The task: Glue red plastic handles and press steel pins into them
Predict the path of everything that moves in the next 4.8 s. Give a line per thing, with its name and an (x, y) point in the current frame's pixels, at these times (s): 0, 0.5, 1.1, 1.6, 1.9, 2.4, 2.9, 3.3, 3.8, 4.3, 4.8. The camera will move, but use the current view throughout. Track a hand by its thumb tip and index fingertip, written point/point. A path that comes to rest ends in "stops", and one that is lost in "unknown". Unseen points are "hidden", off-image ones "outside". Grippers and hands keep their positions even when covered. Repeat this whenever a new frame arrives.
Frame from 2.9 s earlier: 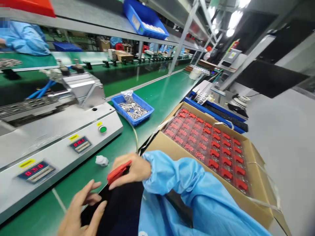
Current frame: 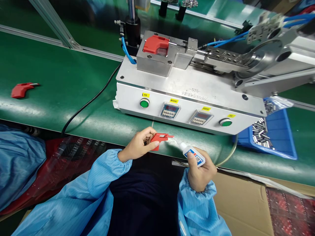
red plastic handle: (158, 139) (158, 139) (158, 139) (158, 139) (158, 139) (158, 139) (158, 144) (150, 143) (153, 143) (153, 141) (156, 137)
white glue bottle with blue label: (193, 155) (193, 155) (192, 155) (191, 155) (192, 155) (195, 156) (197, 148) (200, 148) stops
steel pin: hidden hidden hidden hidden hidden hidden hidden hidden hidden outside (232, 25)
left hand: (161, 141)/(156, 140) (161, 141)/(156, 140) (161, 141)/(156, 140) (161, 141)/(156, 140) (161, 141)/(156, 140) (160, 142)/(156, 140) (158, 144)/(155, 142) (151, 144)/(148, 140) (154, 144)/(151, 141) (154, 142)/(152, 142) (158, 138)/(154, 139)
right hand: (188, 149)/(187, 149) (188, 149)/(186, 149) (186, 149)/(185, 149) (185, 149)/(184, 148) (185, 150)/(184, 149) (190, 150)/(188, 149) (189, 147)/(194, 143) (219, 157)/(224, 144) (259, 123)/(260, 124) outside (253, 13)/(241, 32)

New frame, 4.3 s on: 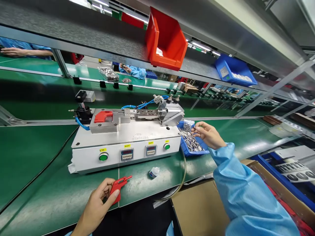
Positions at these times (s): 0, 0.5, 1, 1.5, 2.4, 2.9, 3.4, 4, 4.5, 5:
red plastic handle: (117, 186) (118, 180) (117, 180) (117, 180) (117, 181) (113, 179) (93, 114) (107, 109) (104, 116) (104, 116)
red plastic handle: (103, 116) (103, 116) (103, 116) (103, 116) (100, 111) (116, 114) (134, 127) (135, 129) (137, 131) (137, 131)
steel pin: (194, 128) (130, 110) (116, 104) (117, 105) hidden hidden hidden hidden hidden hidden
left hand: (118, 187)/(117, 188) (119, 181)/(117, 183) (118, 182)/(116, 183) (117, 184)/(116, 183) (117, 184)/(116, 183) (113, 178)/(115, 170) (93, 116)/(94, 112) (105, 107)/(102, 109) (97, 151)/(99, 149) (101, 157)/(98, 157)
right hand: (193, 125)/(195, 127) (131, 110)/(137, 109) (118, 106)/(119, 105) (123, 106)/(119, 107) (111, 106)/(108, 108) (123, 108)/(122, 109) (139, 125)/(137, 124) (146, 129)/(143, 128) (170, 140)/(165, 138) (165, 146)/(166, 146)

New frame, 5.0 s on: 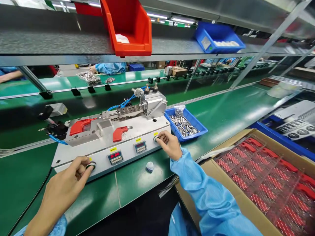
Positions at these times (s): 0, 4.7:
left hand: (89, 165)/(87, 166) (116, 181)/(117, 179)
right hand: (156, 139)/(157, 138) (145, 165)/(148, 158)

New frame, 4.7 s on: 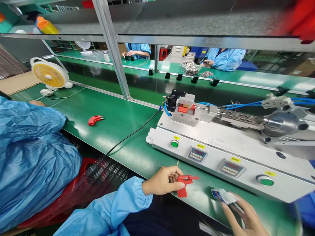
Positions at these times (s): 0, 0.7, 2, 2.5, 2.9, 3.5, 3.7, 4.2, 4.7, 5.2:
red plastic handle: (183, 183) (179, 182) (179, 181) (179, 182) (180, 182) (179, 182) (179, 182) (181, 184) (180, 192) (180, 193)
white glue bottle with blue label: (222, 195) (215, 209) (214, 205) (215, 205) (214, 206) (215, 206) (213, 207) (222, 202) (225, 204) (225, 204)
left hand: (187, 184)/(181, 179) (181, 183)/(178, 182) (182, 181)/(178, 182) (181, 182)/(178, 182) (182, 182)/(178, 182) (182, 182)/(178, 182) (181, 182)/(178, 182) (180, 184)/(178, 183) (178, 187)/(175, 184) (181, 187)/(176, 184)
right hand: (219, 199)/(222, 192) (208, 203)/(207, 199) (206, 198)/(203, 195) (207, 198)/(204, 195) (206, 198)/(203, 195) (206, 197)/(203, 195) (205, 197)/(202, 196) (216, 202)/(213, 196) (231, 218)/(236, 201) (311, 201)/outside

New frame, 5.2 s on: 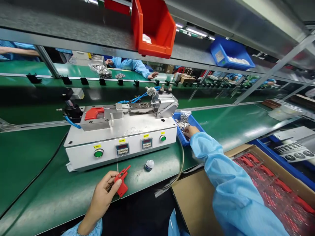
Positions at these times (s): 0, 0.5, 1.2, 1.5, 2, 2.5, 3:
red plastic handle: (94, 113) (94, 113) (94, 113) (92, 106) (87, 89) (133, 124) (135, 126)
red plastic handle: (121, 182) (122, 177) (118, 174) (117, 174) (118, 172) (92, 101) (92, 114)
steel pin: hidden (162, 106) (108, 100) hidden hidden hidden hidden
left hand: (121, 177)/(120, 177) (124, 172)/(125, 175) (123, 170)/(122, 172) (122, 171)/(122, 172) (122, 169)/(122, 170) (90, 101)/(96, 98) (89, 131)/(94, 131)
right hand: (181, 130)/(183, 131) (162, 106)/(165, 103) (114, 103)/(107, 103) (106, 101)/(103, 103) (99, 92)/(98, 93) (139, 123)/(135, 118) (166, 136)/(164, 131)

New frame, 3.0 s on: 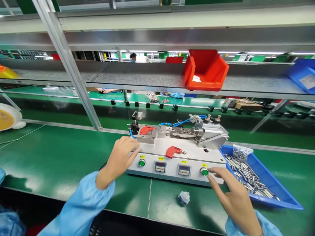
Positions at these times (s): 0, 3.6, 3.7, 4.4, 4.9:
white glue bottle with blue label: (184, 198) (184, 198) (184, 198) (184, 198) (177, 195)
left hand: (139, 147)/(141, 147) (133, 210)/(138, 203) (143, 215)/(147, 211) (151, 197)/(149, 190) (152, 193)/(152, 191)

